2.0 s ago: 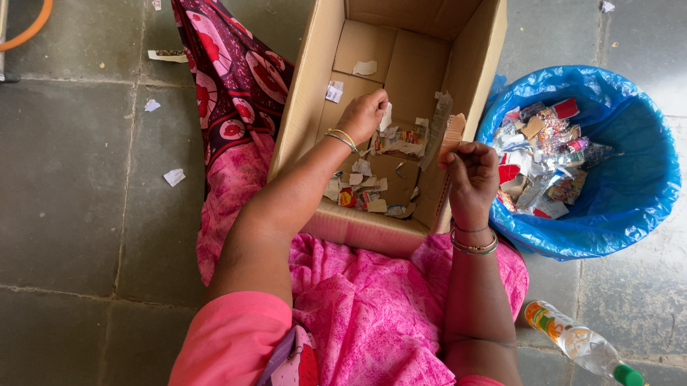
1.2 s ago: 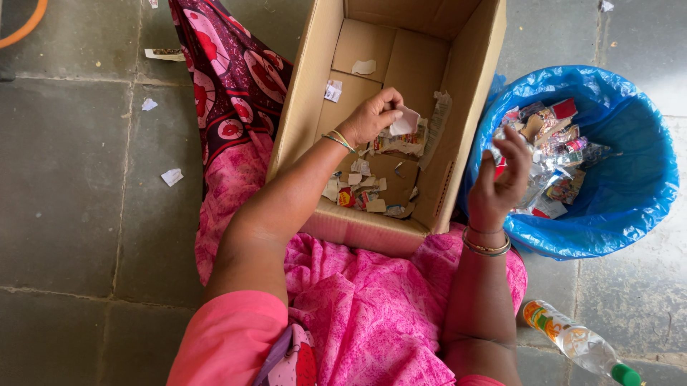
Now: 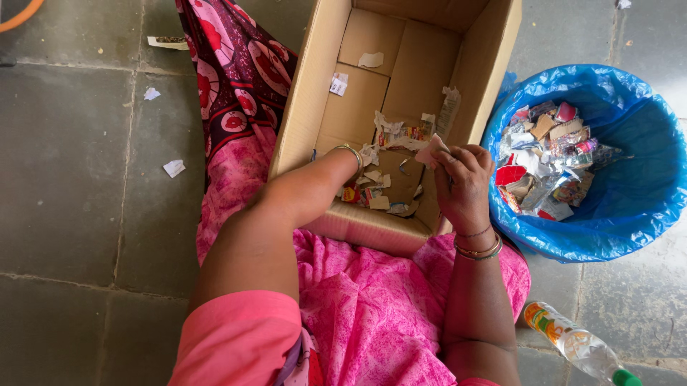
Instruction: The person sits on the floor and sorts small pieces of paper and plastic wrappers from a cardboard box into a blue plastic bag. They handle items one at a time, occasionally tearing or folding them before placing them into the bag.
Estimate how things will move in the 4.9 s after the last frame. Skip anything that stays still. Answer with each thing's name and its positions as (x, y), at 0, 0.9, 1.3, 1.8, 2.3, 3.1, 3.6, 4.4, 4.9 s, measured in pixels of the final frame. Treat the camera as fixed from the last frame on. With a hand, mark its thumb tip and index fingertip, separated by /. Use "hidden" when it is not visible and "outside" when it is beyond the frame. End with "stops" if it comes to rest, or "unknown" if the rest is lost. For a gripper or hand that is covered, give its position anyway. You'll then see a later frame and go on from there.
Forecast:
pale pink card scrap: (432, 151) (430, 155) (440, 155) (446, 150) (490, 136) (509, 147) (509, 147) hidden hidden
white paper scrap: hidden hidden hidden (393, 138) (394, 150) (411, 165) (425, 154) (462, 142) (518, 147)
small white wrapper scrap: hidden hidden hidden hidden hidden hidden hidden (387, 147) (420, 158)
left hand: (355, 165)/(353, 159) (351, 167)/(351, 160) (367, 147)/(377, 134) (390, 150)/(405, 127) (395, 159)/(414, 103) (415, 149)/(431, 145) (368, 167)/(371, 156) (387, 141)/(392, 133) (419, 150)/(429, 133)
right hand: (436, 165)/(435, 152) (434, 168)/(433, 155) (452, 165)/(448, 156) (458, 161)/(459, 150) (484, 157)/(503, 139) (433, 171)/(430, 164) (441, 165)/(441, 155) (477, 159)/(485, 151) (437, 171)/(434, 160)

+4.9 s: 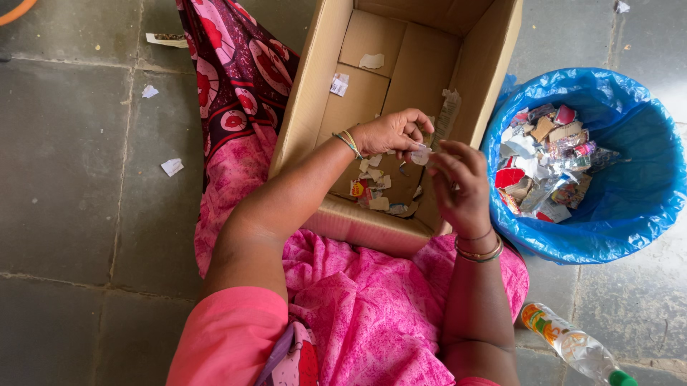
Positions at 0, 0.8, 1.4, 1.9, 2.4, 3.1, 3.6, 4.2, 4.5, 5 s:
small white wrapper scrap: (420, 155) (426, 150) (425, 147) (426, 154) (427, 153) (517, 151) hidden hidden hidden hidden
red, yellow and white printed wrapper: (409, 135) (409, 135) (409, 135) (409, 135) (409, 135) (409, 135) (405, 139) (418, 146) (406, 158) (419, 151)
left hand: (418, 147)/(428, 131) (357, 158)/(362, 155) (411, 125)/(410, 137) (423, 135)/(423, 146) (420, 156)/(434, 141) (367, 146)/(382, 142) (368, 148)/(373, 145) (403, 135)/(406, 131) (411, 150)/(410, 152) (410, 144)/(412, 143)
right hand: (437, 168)/(435, 158) (439, 164)/(429, 156) (439, 162)/(436, 152) (415, 168)/(430, 155) (432, 162)/(434, 156) (526, 155)/(539, 148) (484, 153)/(501, 134) (429, 171)/(439, 143) (432, 165)/(430, 157) (431, 159)/(434, 156)

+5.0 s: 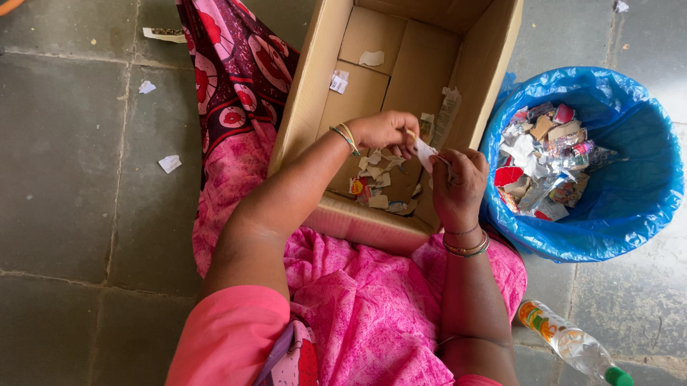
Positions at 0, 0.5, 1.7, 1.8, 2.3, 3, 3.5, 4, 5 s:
red, yellow and white printed wrapper: (423, 151) (422, 142) (460, 128) (460, 130) (560, 128) (527, 120) stops
small translucent white scrap: hidden hidden (389, 121) (393, 120) (407, 114) (459, 132) hidden hidden hidden
blue and orange wrapper piece: hidden hidden (426, 132) (426, 132) (426, 132) hidden hidden (427, 146) (447, 181)
left hand: (413, 144)/(415, 143) (411, 139)/(410, 138) (387, 118)/(388, 111) (390, 116)/(392, 106) (401, 111)/(404, 108) (427, 129)/(431, 122) (418, 148)/(434, 118) (416, 152)/(415, 138) (418, 161)/(421, 168)
right hand: (435, 160)/(438, 156) (422, 170)/(428, 158) (474, 153)/(474, 142) (475, 154)/(474, 143) (515, 153)/(567, 141) (461, 154)/(463, 141) (531, 155)/(585, 145) (521, 162)/(543, 146) (467, 175)/(470, 167)

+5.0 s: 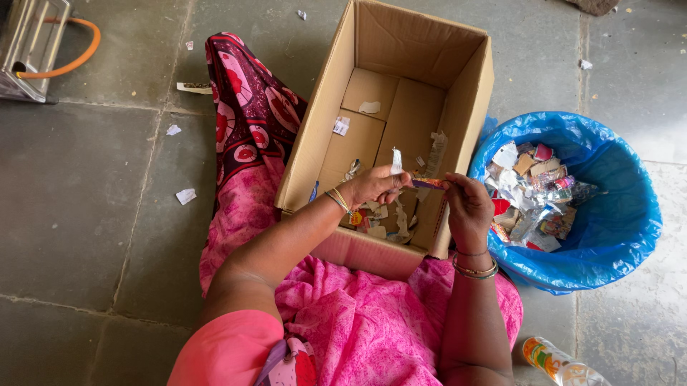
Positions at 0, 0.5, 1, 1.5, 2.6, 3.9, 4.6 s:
blue and orange wrapper piece: (426, 183) (415, 189) (434, 184) (435, 181) (433, 182) (432, 182) (514, 165)
clear plastic strip: (396, 162) (396, 165) (401, 169) (399, 175) (391, 178) (397, 170) (399, 168)
left hand: (404, 176)/(409, 185) (405, 187)/(405, 188) (397, 167)/(398, 177) (397, 174)/(403, 169) (398, 173)/(401, 170) (396, 169)/(395, 169) (397, 167)/(396, 164)
right hand: (446, 185)/(448, 178) (426, 192)/(438, 172) (442, 189)/(450, 181) (441, 187)/(441, 177) (441, 185)/(438, 178) (440, 186)/(439, 177) (501, 182)/(529, 167)

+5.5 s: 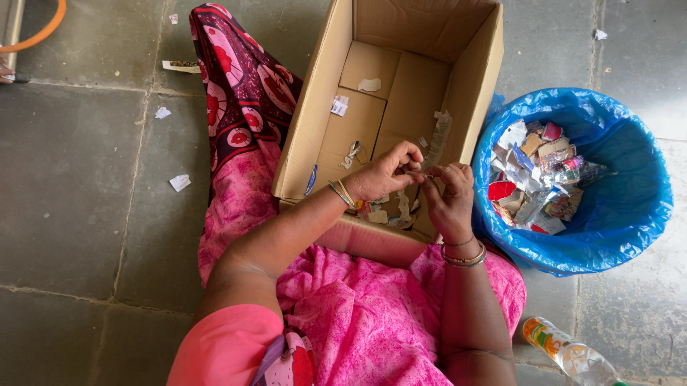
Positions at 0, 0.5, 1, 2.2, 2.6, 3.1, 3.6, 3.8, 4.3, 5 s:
clear plastic strip: (421, 172) (425, 176) (502, 152) (561, 126) stops
small tan cardboard piece: hidden hidden hidden hidden (396, 178) (412, 182) (421, 179) (432, 171) (440, 169) (444, 163)
left hand: (415, 180)/(419, 161) (416, 182)/(416, 174) (398, 190)/(399, 183) (374, 209)/(394, 205) (400, 173)/(391, 174) (420, 180)/(444, 134) (416, 170)/(425, 169) (412, 168)/(415, 171) (380, 204)/(378, 202) (368, 214)/(366, 210)
right hand: (420, 177)/(426, 171) (437, 173)/(445, 174) (524, 170)/(532, 173) (503, 163)/(511, 151) (499, 161)/(502, 155) (426, 183)/(435, 154) (436, 182)/(434, 173) (443, 172)/(443, 165) (454, 170)/(451, 161) (460, 170)/(454, 158)

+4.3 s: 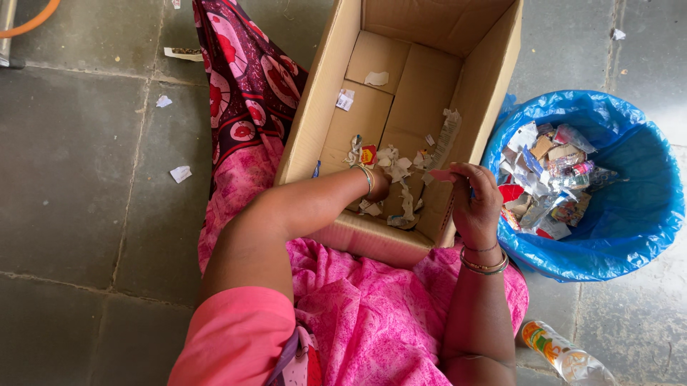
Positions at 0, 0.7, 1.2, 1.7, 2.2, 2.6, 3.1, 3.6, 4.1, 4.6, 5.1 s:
small tan cardboard piece: (443, 175) (448, 169) (517, 157) (505, 162) stops
pink and dark printed scrap: hidden hidden (406, 182) (417, 179) (426, 170) stops
left hand: (380, 200)/(378, 197) (367, 209)/(366, 205) (399, 177)/(403, 176) (422, 173)/(422, 173) (423, 169)/(426, 166) (423, 163)/(423, 161) (426, 170)/(424, 168) (372, 156)/(384, 151) (368, 162)/(377, 152) (384, 142)/(388, 138) (386, 148)/(399, 114)
right hand: (457, 177)/(455, 167) (464, 177)/(459, 165) (522, 170)/(529, 156) (432, 183)/(433, 163) (459, 172)/(452, 164) (455, 176)/(448, 169) (430, 178)/(435, 170) (435, 177)/(438, 172) stops

